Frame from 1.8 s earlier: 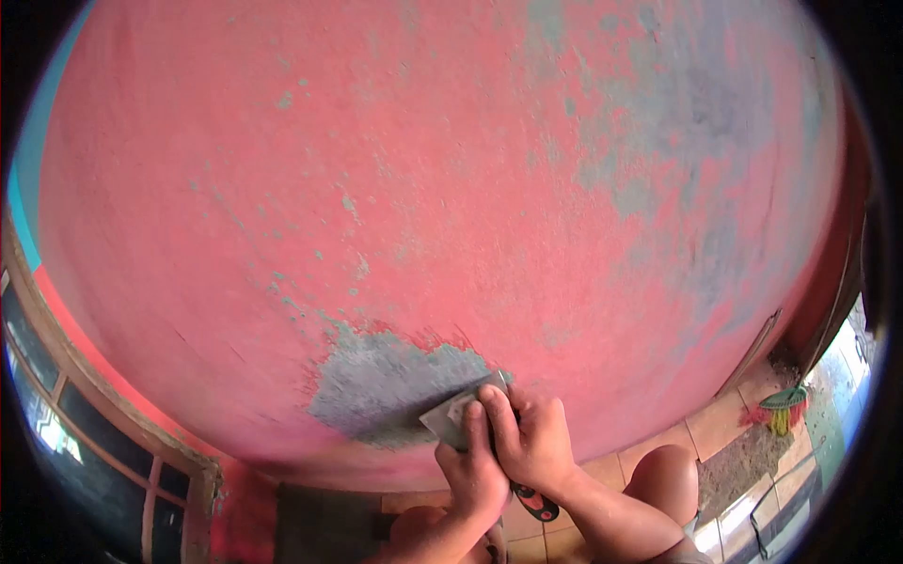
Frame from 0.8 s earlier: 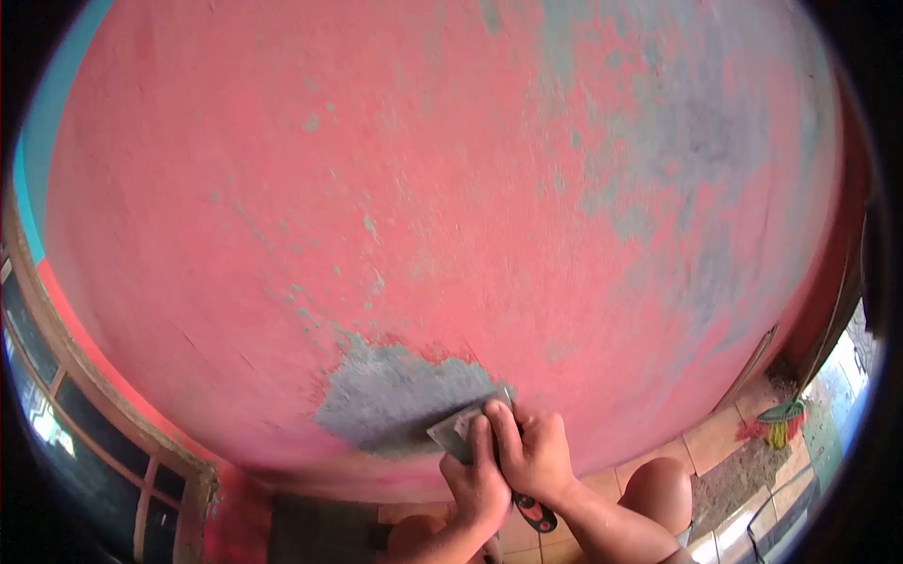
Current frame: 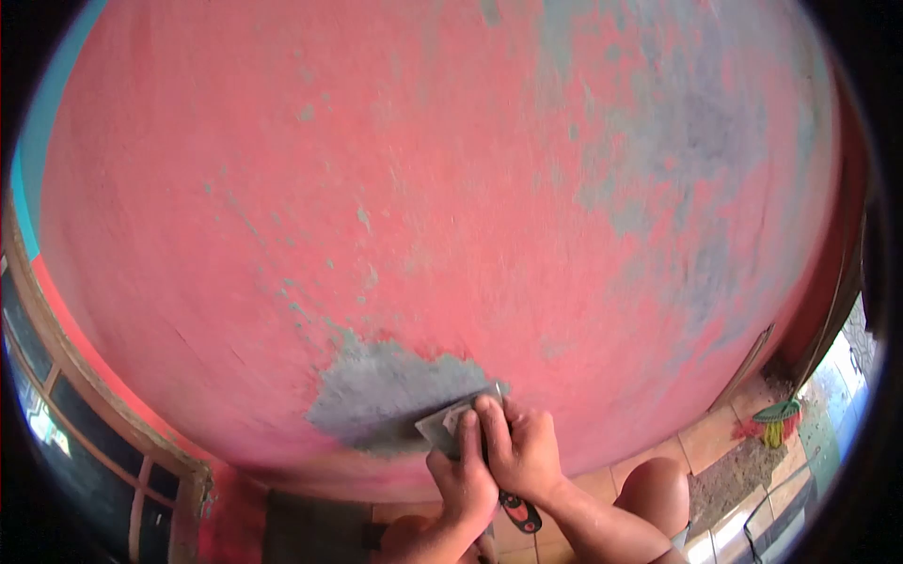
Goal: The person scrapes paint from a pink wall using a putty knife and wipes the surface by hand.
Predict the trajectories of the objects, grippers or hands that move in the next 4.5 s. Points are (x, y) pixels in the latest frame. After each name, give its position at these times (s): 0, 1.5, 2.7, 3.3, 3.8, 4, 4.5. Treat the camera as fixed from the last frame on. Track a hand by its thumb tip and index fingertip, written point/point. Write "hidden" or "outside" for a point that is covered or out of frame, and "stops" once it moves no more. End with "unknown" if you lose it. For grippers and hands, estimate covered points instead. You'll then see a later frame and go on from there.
putty knife with black and red handle: (474, 436) (477, 436) (657, 402) (639, 412) (641, 422) (607, 441) (501, 439)
left hand: (465, 416)/(487, 420) (466, 417)/(492, 419) (538, 406)/(520, 356) (502, 419)/(467, 373) (560, 483)/(555, 456) (566, 485)/(556, 454) (463, 405)/(497, 392)
right hand: (485, 402)/(486, 419) (482, 406)/(490, 425) (694, 358)/(670, 378) (673, 365)/(657, 394) (676, 373)/(654, 396) (637, 391)/(619, 420) (491, 391)/(486, 418)

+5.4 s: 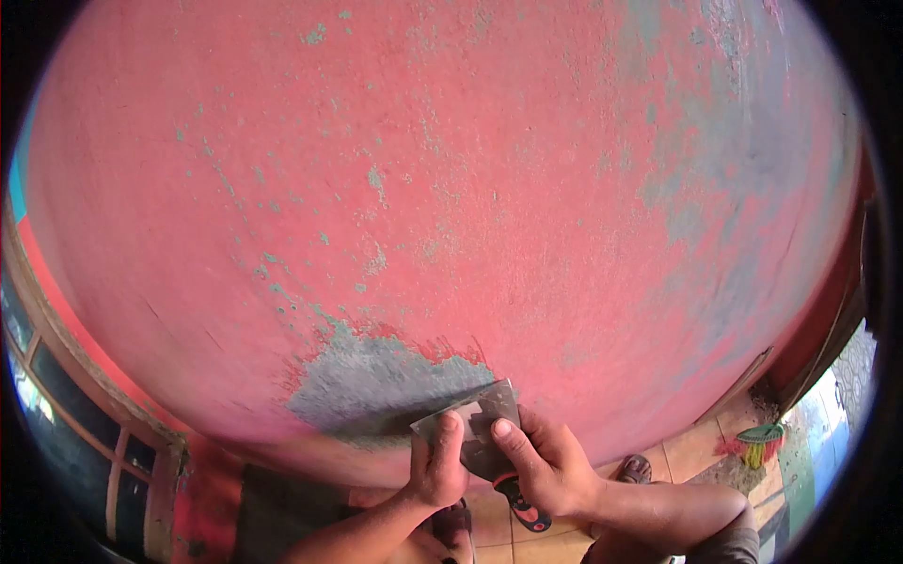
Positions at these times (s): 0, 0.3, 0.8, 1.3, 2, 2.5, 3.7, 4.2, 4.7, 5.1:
left hand: (445, 412)/(498, 412) (442, 406)/(478, 430) (448, 410)/(478, 426) (445, 407)/(471, 417) (464, 410)/(485, 425) (464, 409)/(489, 429) (463, 407)/(484, 421) stops
right hand: (500, 425)/(485, 431) (500, 437)/(494, 451) (495, 408)/(503, 426) (491, 404)/(483, 437) (491, 409)/(496, 434) (490, 409)/(500, 428) (484, 406)/(491, 422) stops

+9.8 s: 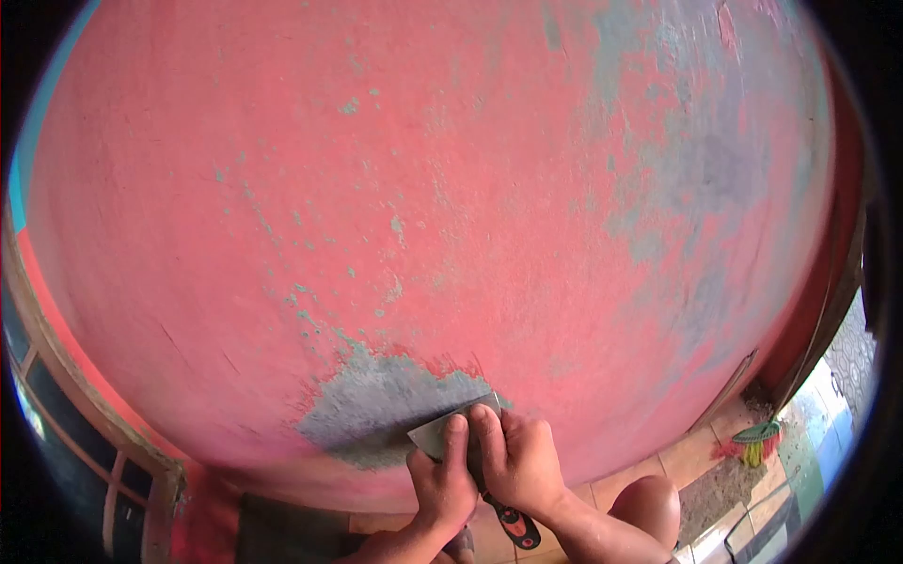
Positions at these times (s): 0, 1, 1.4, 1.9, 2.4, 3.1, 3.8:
putty knife with black and red handle: (474, 450) (472, 445) (503, 455) (498, 454) stops
left hand: (450, 418)/(475, 428) (447, 414)/(471, 422) (487, 426)/(503, 433) (477, 423)/(496, 432) (479, 423)/(496, 431) (481, 421)/(498, 430) (473, 423)/(498, 432)
right hand: (479, 412)/(485, 436) (475, 410)/(480, 428) (514, 416)/(507, 442) (507, 416)/(510, 439) (506, 418)/(508, 436) stops

